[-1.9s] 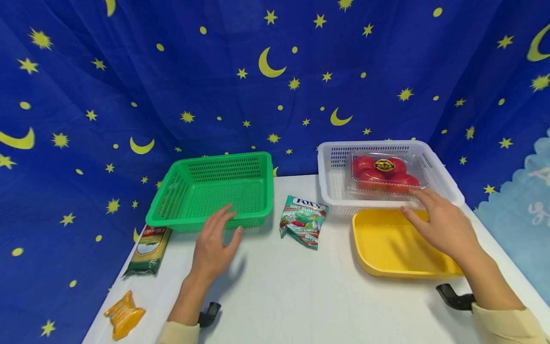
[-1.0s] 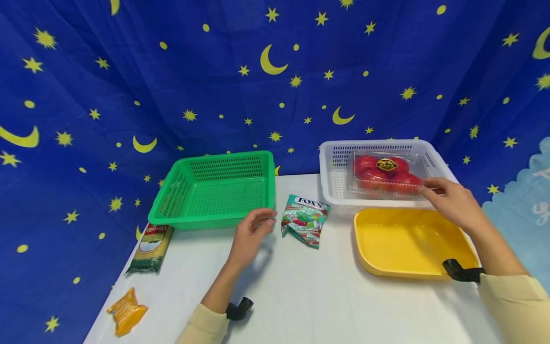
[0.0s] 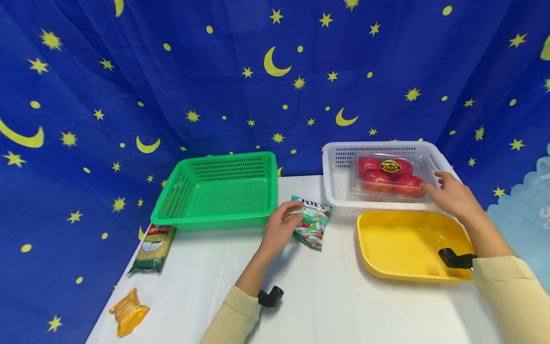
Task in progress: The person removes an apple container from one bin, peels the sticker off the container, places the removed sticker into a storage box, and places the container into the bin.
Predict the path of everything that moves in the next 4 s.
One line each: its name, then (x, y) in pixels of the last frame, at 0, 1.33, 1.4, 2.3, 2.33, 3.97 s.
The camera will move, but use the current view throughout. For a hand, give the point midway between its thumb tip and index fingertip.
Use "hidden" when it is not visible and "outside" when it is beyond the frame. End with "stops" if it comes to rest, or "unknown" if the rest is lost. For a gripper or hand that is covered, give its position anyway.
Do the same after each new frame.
left hand: (300, 209) (327, 192) stops

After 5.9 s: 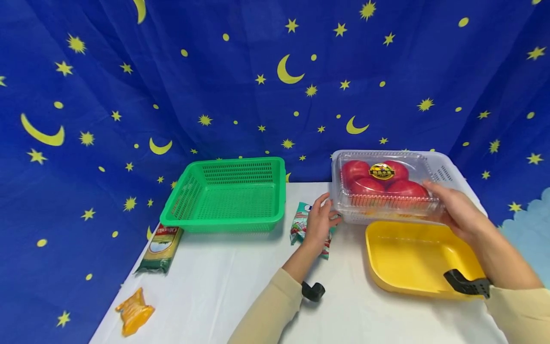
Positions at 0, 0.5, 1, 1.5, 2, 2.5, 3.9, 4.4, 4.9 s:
clear plastic container of red apples: hidden (379, 189) (372, 196) (367, 206) (361, 215) (356, 223) (333, 250) (325, 262) (319, 274)
round black and gold sticker: hidden (376, 176) (369, 184) (363, 194) (359, 203) (354, 212) (329, 237) (321, 248) (315, 260)
left hand: (328, 197) (324, 193) (315, 196) (309, 202) (306, 207) (305, 216) (285, 242) (277, 253) (274, 266)

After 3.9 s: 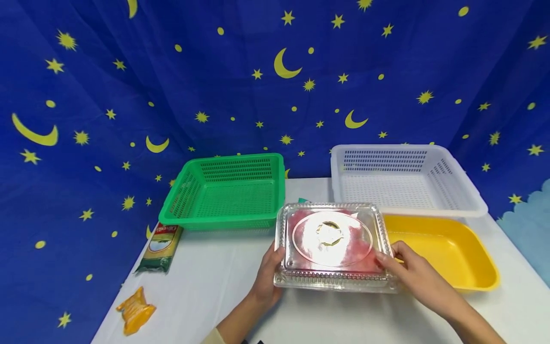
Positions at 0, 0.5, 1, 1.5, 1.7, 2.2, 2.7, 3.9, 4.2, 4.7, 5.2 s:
clear plastic container of red apples: (333, 247) (325, 259) (319, 271) (315, 281) stops
round black and gold sticker: (329, 233) (321, 244) (315, 256) (311, 268) (310, 268) stops
left hand: (285, 239) (277, 250) (274, 263) (270, 274) stops
right hand: (379, 256) (372, 269) (370, 283) (367, 296) (365, 298) (362, 297) (362, 297) (341, 261) (333, 257) (315, 263) (310, 268)

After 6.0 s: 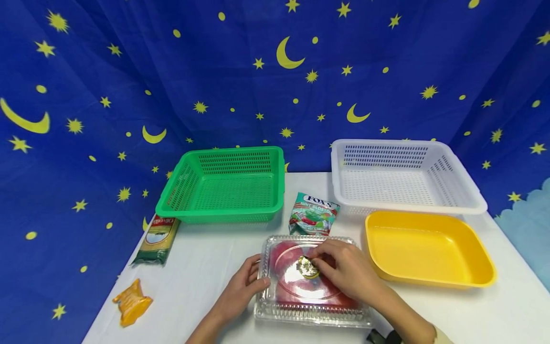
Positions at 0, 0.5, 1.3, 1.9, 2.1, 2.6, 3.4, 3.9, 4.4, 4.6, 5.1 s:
round black and gold sticker: (308, 267) (308, 266) (308, 268) (315, 258) (322, 248) (349, 229) (383, 226) (393, 235) (408, 248) (410, 248) (412, 246)
right hand: (309, 260) (309, 260) (312, 260) (318, 252) (327, 242) (354, 222) (388, 220) (397, 229) (410, 242) (413, 243) (415, 241)

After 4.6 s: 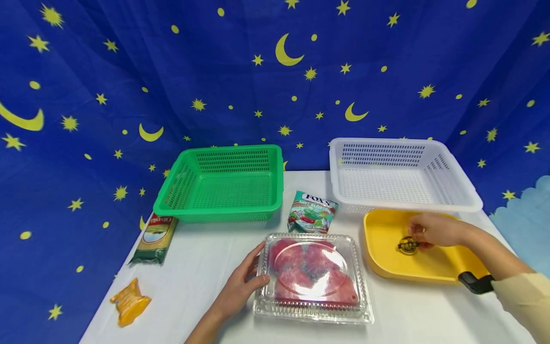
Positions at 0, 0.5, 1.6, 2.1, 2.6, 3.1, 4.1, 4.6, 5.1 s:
right hand: (410, 240) (412, 238) (407, 243) (405, 241) (405, 247) (403, 230) (366, 239) (351, 251) (347, 251)

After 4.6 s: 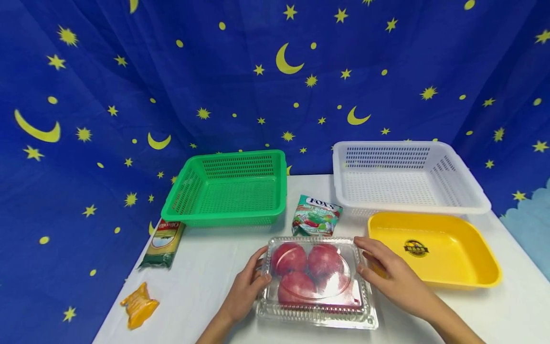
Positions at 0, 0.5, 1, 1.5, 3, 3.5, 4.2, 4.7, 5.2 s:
clear plastic container of red apples: (315, 282) (315, 282) (313, 283) (314, 284) (313, 281) (311, 274) (309, 259) (309, 245) (309, 238)
left hand: (266, 259) (265, 259) (265, 260) (265, 260) (264, 257) (260, 252) (249, 234) (247, 225) (246, 218)
right hand: (354, 253) (350, 254) (350, 254) (349, 260) (350, 258) (350, 252) (352, 235) (352, 221) (350, 214)

